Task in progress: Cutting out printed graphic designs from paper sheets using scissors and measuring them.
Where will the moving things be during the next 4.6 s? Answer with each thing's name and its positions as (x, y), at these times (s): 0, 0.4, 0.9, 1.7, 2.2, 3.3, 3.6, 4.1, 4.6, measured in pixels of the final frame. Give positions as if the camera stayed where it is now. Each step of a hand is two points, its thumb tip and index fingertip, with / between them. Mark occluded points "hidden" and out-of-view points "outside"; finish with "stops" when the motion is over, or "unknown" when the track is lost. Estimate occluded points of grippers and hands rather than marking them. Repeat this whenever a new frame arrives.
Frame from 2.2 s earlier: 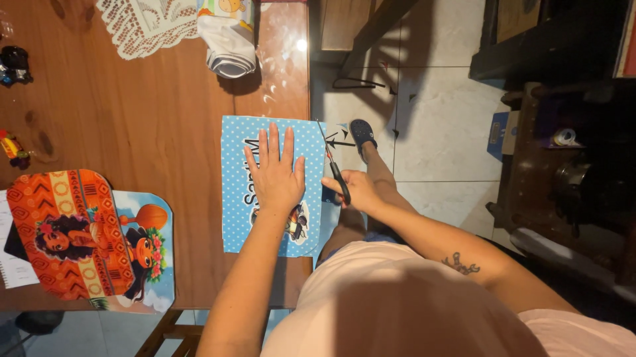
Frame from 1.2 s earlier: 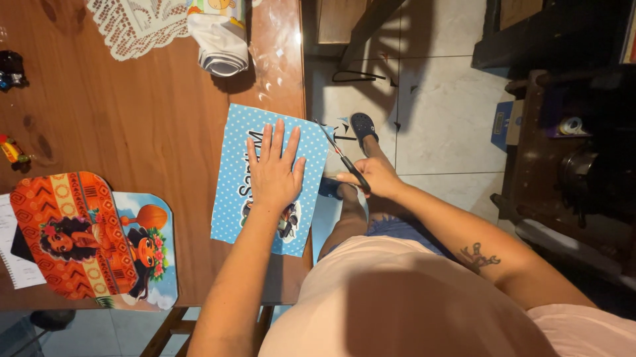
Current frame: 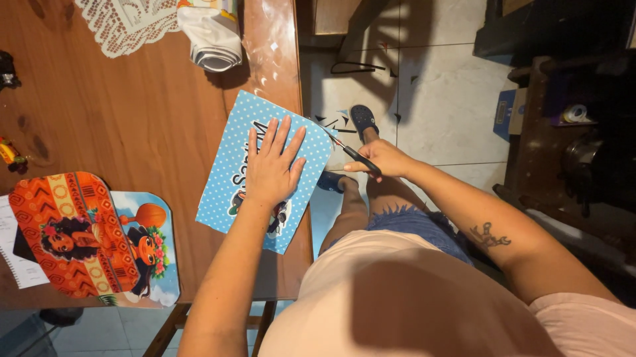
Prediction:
blue polka-dot printed mat: (265, 172) (265, 172) (265, 171) (246, 179) (258, 181) (258, 180) (260, 180) (261, 177) (261, 175)
black and red scissors: (352, 152) (347, 150) (342, 150) (352, 161) (336, 162) (351, 159) stops
left hand: (305, 157)/(305, 128) (305, 158)/(306, 128) (306, 158)/(308, 129) (289, 162)/(269, 133) (308, 169)/(298, 137) (310, 172)/(304, 141) (310, 173)/(308, 142) (312, 177)/(313, 147) (312, 180)/(317, 149)
right hand: (344, 171)/(365, 172) (339, 169)/(360, 171) (335, 167)/(354, 169) (345, 178)/(357, 182) (326, 178)/(335, 181) (348, 179)/(367, 181) (343, 175)/(360, 178) (348, 175)/(367, 175) (350, 175)/(371, 173)

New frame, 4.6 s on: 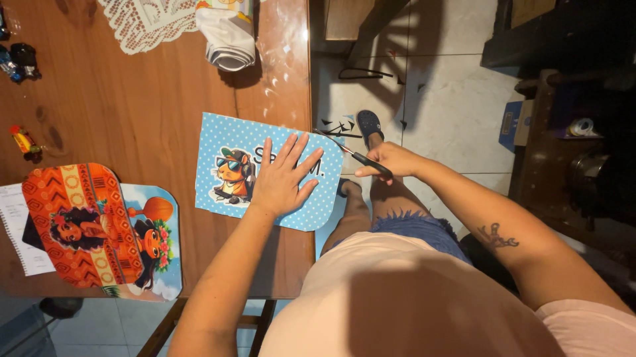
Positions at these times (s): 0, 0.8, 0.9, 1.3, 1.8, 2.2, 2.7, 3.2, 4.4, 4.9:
black and red scissors: (358, 157) (363, 154) (367, 157) (364, 162) (338, 158) (337, 162) (341, 161) (354, 160) (359, 158) (364, 142)
left hand: (319, 180)/(325, 149) (313, 195)/(327, 169) (307, 204)/(326, 177) (283, 148)/(253, 123) (311, 186)/(312, 150) (311, 186)/(314, 151) (311, 186)/(314, 152) (311, 189)/(318, 155) (310, 196)/(323, 164) (302, 206)/(321, 176)
right hand: (356, 177)/(376, 176) (359, 175)/(378, 177) (364, 176)/(381, 179) (359, 183)/(371, 188) (329, 173)/(334, 179) (325, 173)/(330, 180) (331, 175)/(344, 184) (348, 177)/(367, 184) (355, 178)/(375, 179) (356, 160)/(369, 170)

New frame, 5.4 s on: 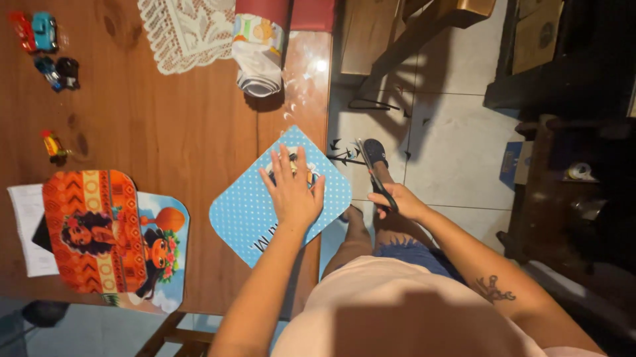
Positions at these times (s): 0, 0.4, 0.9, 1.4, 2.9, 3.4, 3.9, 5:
black and red scissors: (376, 180) (357, 193) (353, 198) (352, 199) (367, 187) (372, 187) (372, 190) (397, 163)
left hand: (323, 180)/(303, 151) (337, 211)/(337, 174) (338, 209)/(337, 174) (338, 210)/(337, 174) (339, 216)/(343, 179) (338, 223)/(347, 186) (336, 228)/(349, 192) (335, 220)/(345, 186)
right hand: (367, 197)/(375, 203) (347, 207)/(353, 212) (340, 208)/(348, 216) (340, 210)/(351, 219) (362, 206)/(380, 208) (369, 208)/(389, 208) (371, 211)/(392, 210) (387, 167)/(392, 184)

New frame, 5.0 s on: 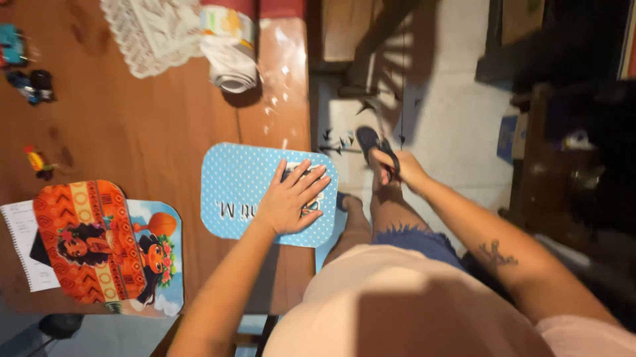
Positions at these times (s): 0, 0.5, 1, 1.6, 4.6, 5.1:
blue polka-dot printed mat: (269, 194) (240, 201) (241, 198) (228, 197) (247, 193) (247, 193)
black and red scissors: (384, 149) (396, 171) (367, 151) (282, 177) (242, 146) (242, 146)
left hand: (324, 213)/(330, 178) (226, 160)/(196, 161) (264, 206)/(244, 183) (248, 214)/(221, 214) unknown
right hand: (374, 154)/(380, 171) (387, 171)/(392, 181) (384, 162)/(379, 150) (295, 188)/(289, 174) (399, 145)/(396, 141) outside

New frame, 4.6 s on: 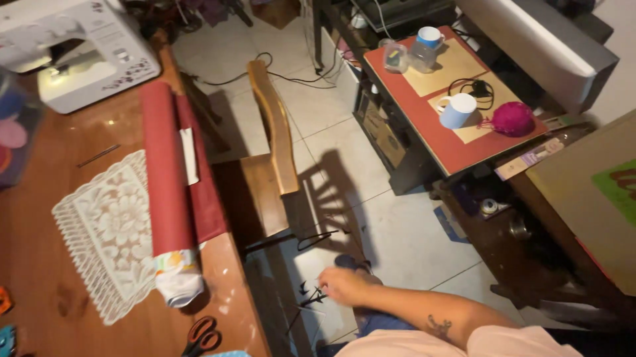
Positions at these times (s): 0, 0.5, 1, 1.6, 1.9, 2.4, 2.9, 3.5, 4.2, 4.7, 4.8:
clear plastic container: (395, 60) (395, 60) (387, 70) (273, 222) outside outside outside (132, 338) (126, 339) stops
clear plastic lid: (395, 55) (395, 55) (385, 67) (268, 220) outside outside (103, 298) (122, 265) stops
green measuring tape: hidden hidden hidden (278, 224) (256, 346) outside outside (138, 335) outside outside outside
right hand: (324, 287)/(320, 285) (392, 101)/(397, 107) (388, 73)/(389, 85) (291, 207)/(292, 209) (256, 331)/(259, 314) outside (100, 274)/(100, 269) (154, 326)/(146, 329) outside outside outside

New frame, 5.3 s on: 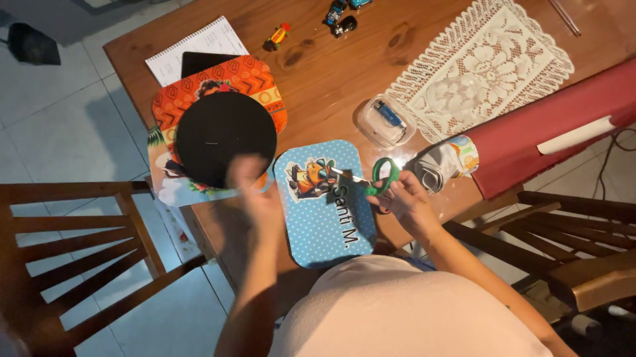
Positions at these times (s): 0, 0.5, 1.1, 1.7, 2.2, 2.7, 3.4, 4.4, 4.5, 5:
green measuring tape: (381, 178) (364, 171) (360, 198) (343, 203) (321, 203) (317, 202) (380, 167) (366, 190) stops
left hand: (268, 181)/(244, 162) (335, 222)/(335, 221) (342, 207)/(333, 204) (287, 203)/(285, 200) (217, 225)/(219, 221) (203, 226)/(205, 221) (256, 180)/(257, 179) (350, 162)/(352, 160) (351, 163)/(352, 160) (352, 168)/(353, 164)
right hand: (391, 182)/(390, 178) (388, 171)/(392, 161) (356, 212)/(353, 205) (367, 209)/(365, 209) (384, 198)/(383, 197) (397, 191)/(392, 188) (420, 153)/(418, 149) (361, 219)/(361, 220) (359, 220)/(359, 220) (355, 215)/(352, 218)

